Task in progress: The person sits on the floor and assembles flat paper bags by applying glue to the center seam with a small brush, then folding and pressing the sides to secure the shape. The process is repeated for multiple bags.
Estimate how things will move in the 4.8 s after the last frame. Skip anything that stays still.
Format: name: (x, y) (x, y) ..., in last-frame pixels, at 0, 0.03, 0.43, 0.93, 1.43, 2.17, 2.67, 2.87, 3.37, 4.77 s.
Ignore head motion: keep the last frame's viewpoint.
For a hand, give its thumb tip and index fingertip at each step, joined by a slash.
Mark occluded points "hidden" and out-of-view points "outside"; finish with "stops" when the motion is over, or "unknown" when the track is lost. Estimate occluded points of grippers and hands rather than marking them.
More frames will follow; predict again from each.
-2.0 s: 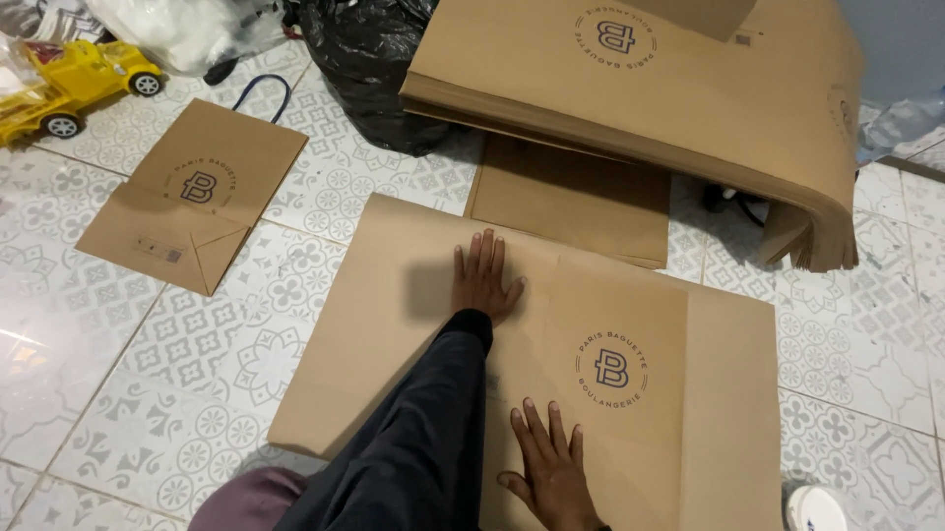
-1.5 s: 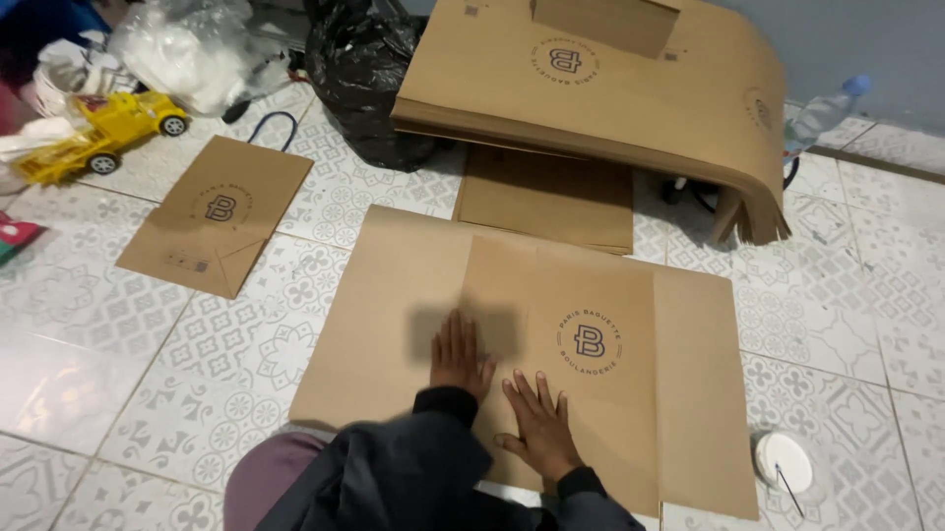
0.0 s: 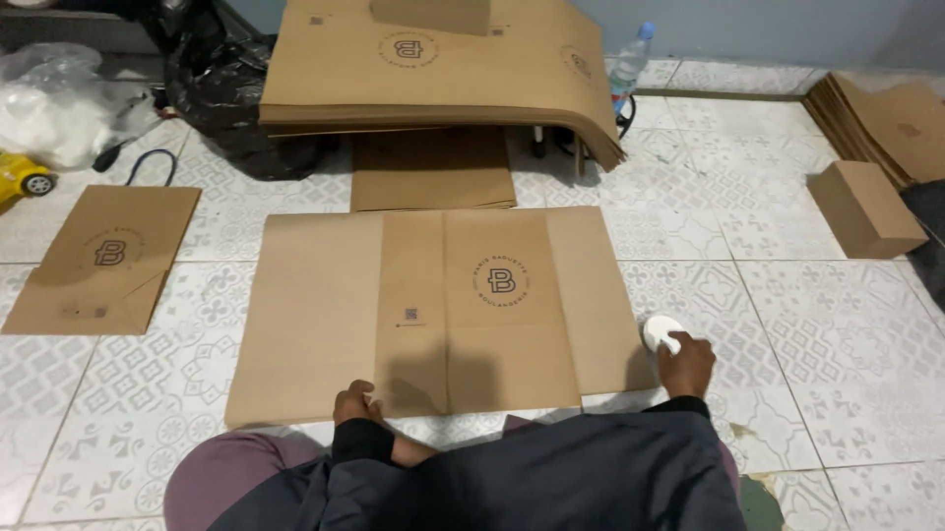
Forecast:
flat brown paper bag with logo, no handles: (472, 310) (472, 309) (466, 311) (458, 309) (459, 307) (450, 310) (454, 303) (459, 305) (439, 293) (434, 293)
small thin glue brush: (669, 348) (667, 348) (667, 351) (663, 347) (654, 348) (670, 347) (696, 329) (619, 281) (454, 223) (446, 218)
left hand: (369, 403)/(371, 389) (371, 402)/(371, 387) (391, 419)/(385, 379) (345, 396)/(336, 406) (337, 403)/(325, 408) (318, 392)/(268, 379) (419, 368)/(417, 335) (415, 353)/(403, 321) (410, 345)/(381, 306) (420, 358)/(390, 312)
right hand: (653, 343)/(663, 332) (664, 348)/(676, 339) (672, 358)/(673, 360) (678, 357)/(673, 355) (669, 355)/(664, 356) (675, 358)/(671, 358) (685, 338)/(687, 346) (605, 307)/(606, 296) (452, 217)/(448, 215) (441, 207)/(435, 208)

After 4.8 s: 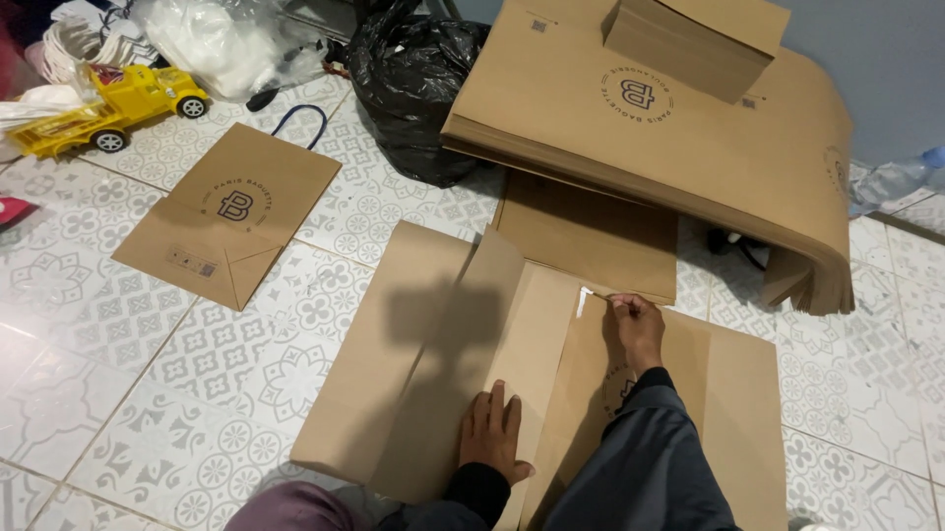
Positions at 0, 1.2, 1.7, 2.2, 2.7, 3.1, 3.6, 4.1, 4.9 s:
flat brown paper bag with logo, no handles: (573, 398) (574, 396) (577, 409) (577, 407) (574, 409) (575, 411) (579, 412) (575, 413) (572, 418)
small thin glue brush: (598, 295) (595, 312) (584, 391) (591, 348) (581, 370) (577, 413) (589, 372) (569, 430) (559, 450)
right hand: (619, 302)/(610, 300) (616, 323)/(607, 319) (606, 398)/(597, 395) (611, 357)/(602, 353) (603, 374)/(593, 374) (600, 418)/(590, 416) (611, 383)/(598, 378) (582, 452)/(577, 449) (564, 471)/(558, 462)

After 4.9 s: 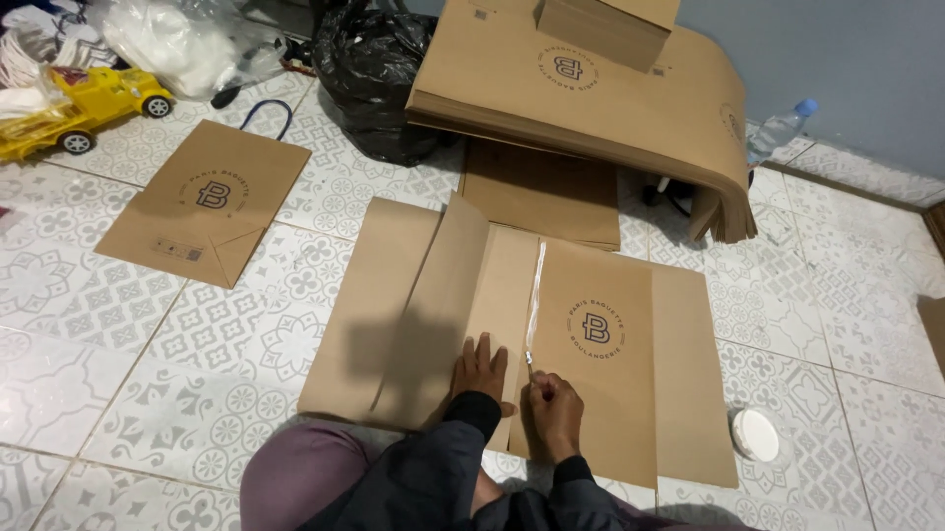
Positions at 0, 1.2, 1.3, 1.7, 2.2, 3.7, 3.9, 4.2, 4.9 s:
small thin glue brush: (532, 369) (529, 390) (529, 392) (527, 402) (528, 408) (524, 439) (525, 446) (525, 450) (526, 462)
left hand: (512, 410)/(501, 348) (513, 427)/(506, 353) (513, 427)/(506, 353) (512, 430)/(507, 355) (516, 434)/(509, 360) (507, 442)/(510, 361) (504, 447)/(510, 362) stops
right hand: (538, 385)/(532, 380) (537, 407)/(531, 399) (537, 410)/(532, 400) (537, 420)/(529, 410) (532, 429)/(527, 420) (527, 463)/(529, 453) (527, 472)/(529, 464) (525, 471)/(530, 467) (528, 484)/(534, 484)

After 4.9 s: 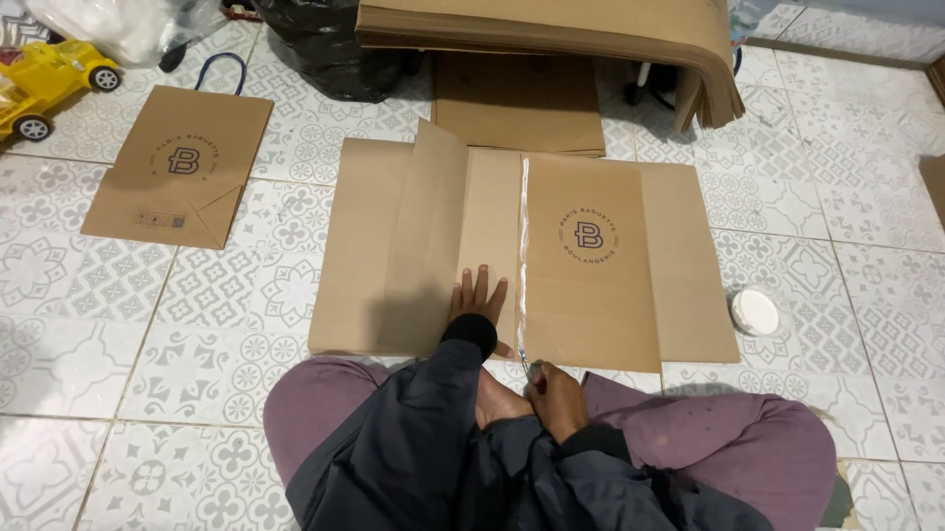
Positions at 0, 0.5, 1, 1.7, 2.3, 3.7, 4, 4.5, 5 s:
flat brown paper bag with logo, no handles: (537, 255) (538, 258) (537, 257) (540, 257) (559, 257) stops
small thin glue brush: (527, 367) (534, 358) (539, 280) (535, 246) (767, 300) (760, 331) stops
left hand: (509, 360)/(503, 281) (507, 345)/(496, 279) (418, 277)/(379, 250) (432, 254)/(428, 255) (494, 284)/(476, 259) (508, 295)/(487, 257) (510, 297)/(487, 258) (503, 287)/(491, 251) (508, 284)/(494, 247)
right hand: (534, 388)/(539, 387) (549, 380)/(549, 379) (556, 288)/(549, 284) (552, 250)/(549, 248) (770, 315)/(775, 307) (540, 294)/(539, 275) (528, 298)/(533, 274) (513, 312)/(515, 282) (523, 380)/(517, 337)

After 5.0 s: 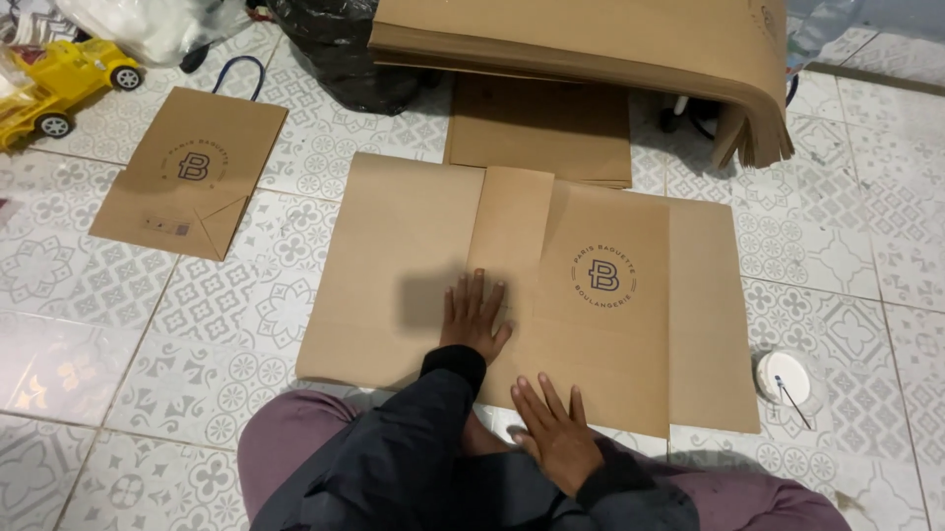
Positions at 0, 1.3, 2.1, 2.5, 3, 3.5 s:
left hand: (512, 324)/(501, 283) (512, 318)/(500, 280) (512, 247)/(502, 212) (513, 244)/(502, 210) (524, 243)/(503, 209) (509, 231)/(503, 201)
right hand: (517, 435)/(514, 390) (507, 354)/(513, 323) (519, 311)/(526, 278) (516, 290)/(529, 258) (513, 281)/(528, 252) (516, 255)/(530, 226)

